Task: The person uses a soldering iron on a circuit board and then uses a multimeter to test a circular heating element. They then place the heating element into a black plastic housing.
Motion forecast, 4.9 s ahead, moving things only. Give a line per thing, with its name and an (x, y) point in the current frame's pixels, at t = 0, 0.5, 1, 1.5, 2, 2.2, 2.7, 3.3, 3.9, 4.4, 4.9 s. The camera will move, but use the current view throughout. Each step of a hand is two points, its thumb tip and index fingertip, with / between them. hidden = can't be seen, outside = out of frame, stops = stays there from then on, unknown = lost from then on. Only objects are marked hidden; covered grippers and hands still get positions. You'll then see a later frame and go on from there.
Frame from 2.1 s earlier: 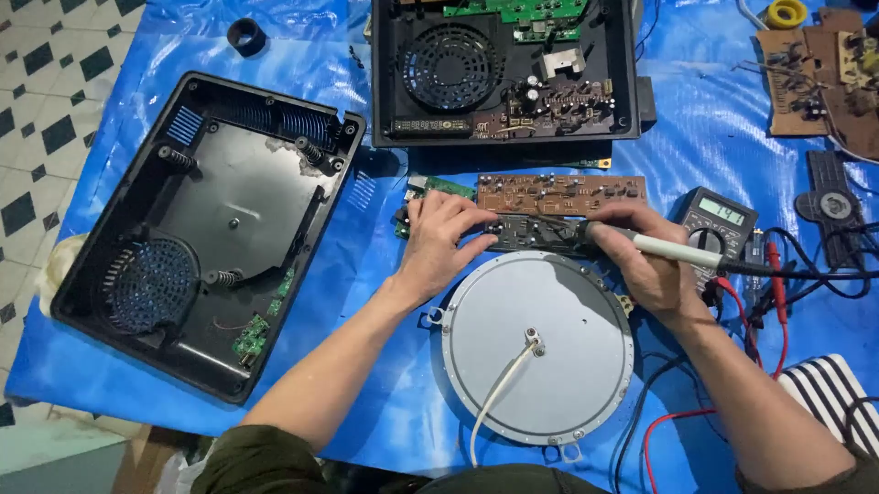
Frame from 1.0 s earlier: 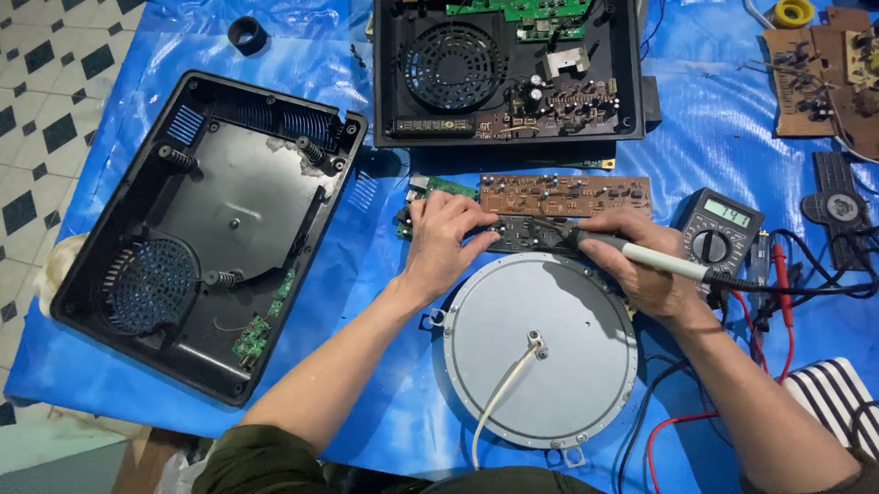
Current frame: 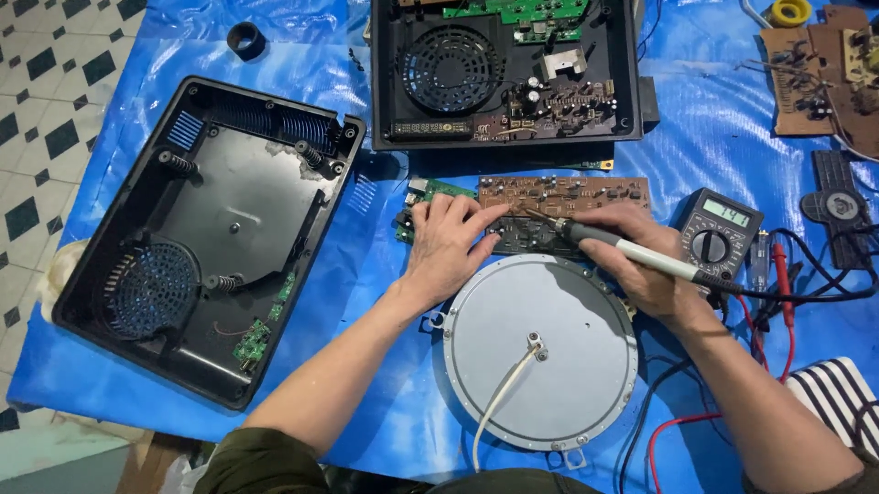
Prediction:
white-handled soldering iron: (630, 250) (625, 251) (626, 251) (626, 251) (626, 251) (626, 251) (666, 231) (692, 229) (689, 229) (694, 221) (696, 226)
right hand: (582, 241)/(577, 215) (577, 245)/(572, 217) (578, 245)/(574, 221) (580, 244)/(574, 219) (580, 241)/(573, 218) (580, 239)/(573, 215) (618, 210)/(609, 194) (652, 197)/(637, 202) (653, 200)/(639, 205) (654, 190)/(637, 204) (658, 192)/(640, 202)

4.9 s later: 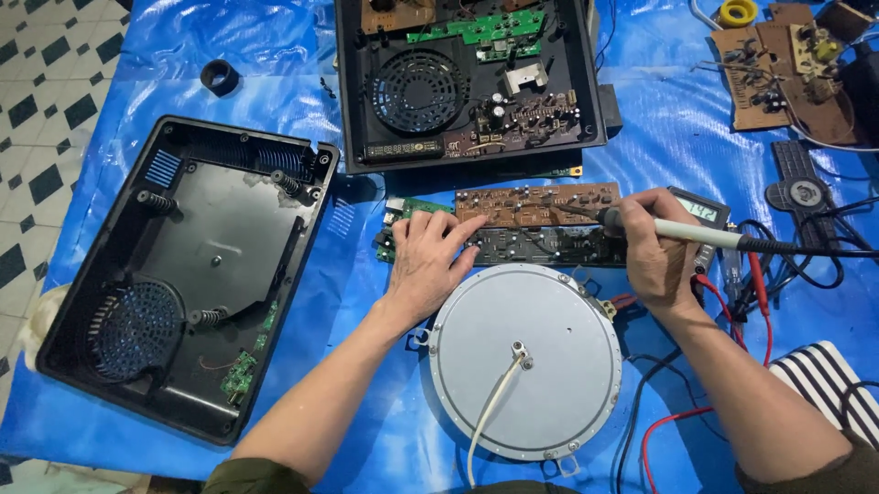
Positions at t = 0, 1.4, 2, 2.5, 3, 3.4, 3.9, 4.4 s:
white-handled soldering iron: (662, 228) (637, 250) (661, 231) (654, 231) (656, 231) (638, 245) (661, 232) (656, 234)
left hand: (477, 247)/(485, 218) (478, 248)/(485, 218) (478, 248)/(485, 217) (477, 248)/(485, 218) (477, 248)/(485, 218) (478, 247)/(485, 217) (520, 227)/(524, 201) (541, 210)/(537, 202)
right hand: (622, 198)/(608, 209) (602, 217)/(596, 217) (622, 202)/(610, 213) (613, 203)/(605, 214) (617, 203)/(608, 214) (604, 216)/(599, 215) (623, 204)/(611, 216) (618, 203)/(608, 209)

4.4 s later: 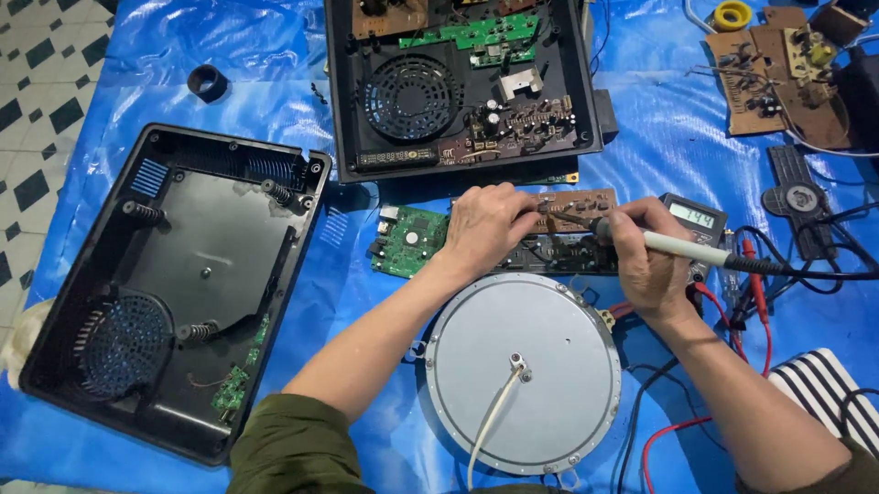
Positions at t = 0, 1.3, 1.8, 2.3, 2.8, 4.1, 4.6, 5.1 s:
white-handled soldering iron: (651, 240) (631, 257) (625, 261) (626, 259) (621, 259) (624, 256) (632, 247) (638, 245)
right hand: (613, 210)/(603, 216) (596, 225)/(591, 222) (590, 230)/(590, 228) (594, 227)/(590, 222) (586, 230)/(586, 223) (587, 231)/(587, 220) (595, 220)/(591, 214) (604, 219)/(597, 218)

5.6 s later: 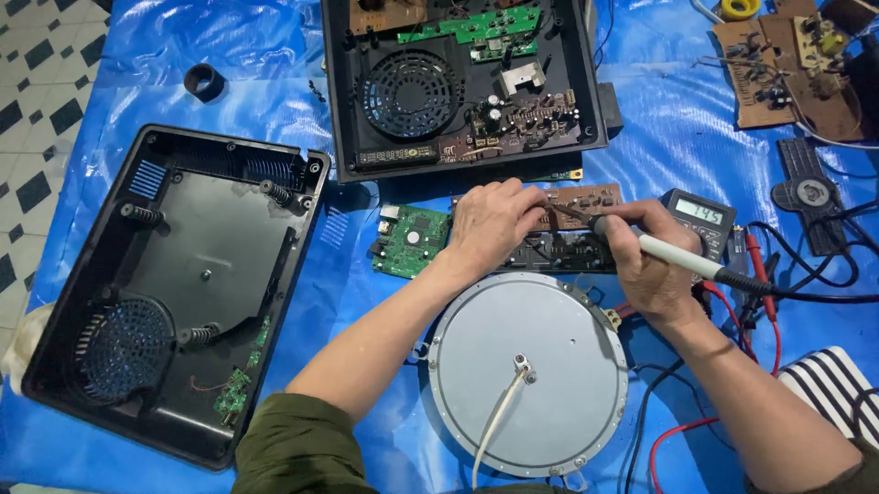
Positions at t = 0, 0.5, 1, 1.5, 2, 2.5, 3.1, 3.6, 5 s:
white-handled soldering iron: (646, 243) (648, 244) (630, 254) (640, 247) (628, 256) (641, 246) (644, 247) (650, 247) (657, 240)
right hand: (614, 214)/(604, 210) (615, 215)/(606, 211) (591, 224)/(589, 215) (604, 219)/(599, 212) (589, 229)/(589, 219) (605, 219)/(599, 212) (611, 218)/(604, 211) (616, 218)/(607, 215) (622, 211)/(609, 214)

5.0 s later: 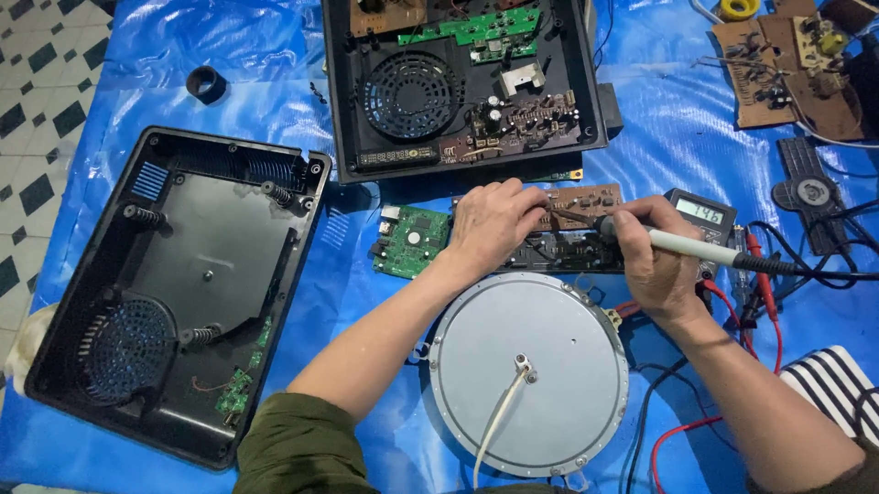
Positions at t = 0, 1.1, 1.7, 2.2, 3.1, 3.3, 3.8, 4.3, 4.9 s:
white-handled soldering iron: (658, 239) (632, 251) (639, 246) (648, 243) (642, 245) (649, 246) (649, 248) (652, 245) (664, 237)
right hand: (623, 211)/(610, 213) (594, 227)/(594, 216) (601, 220)/(598, 211) (619, 212)/(607, 203) (610, 216)/(603, 213) (614, 216)/(608, 214) (617, 217)/(607, 214) (617, 216)/(607, 215) (623, 209)/(609, 215)

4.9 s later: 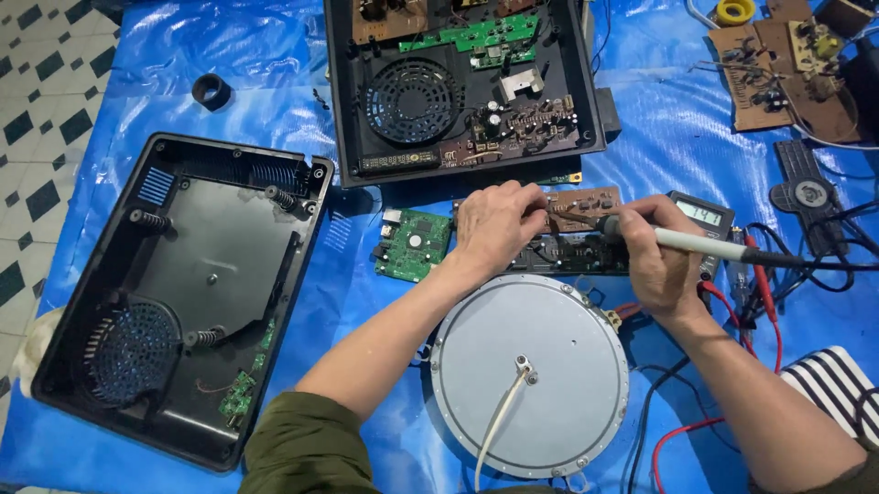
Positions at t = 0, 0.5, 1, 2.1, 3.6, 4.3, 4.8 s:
white-handled soldering iron: (663, 237) (660, 238) (653, 238) (640, 240) (648, 239) stops
right hand: (623, 210)/(609, 217) (623, 211)/(610, 214) (616, 210)/(606, 212) (601, 216)/(597, 212) (613, 211)/(606, 209) stops

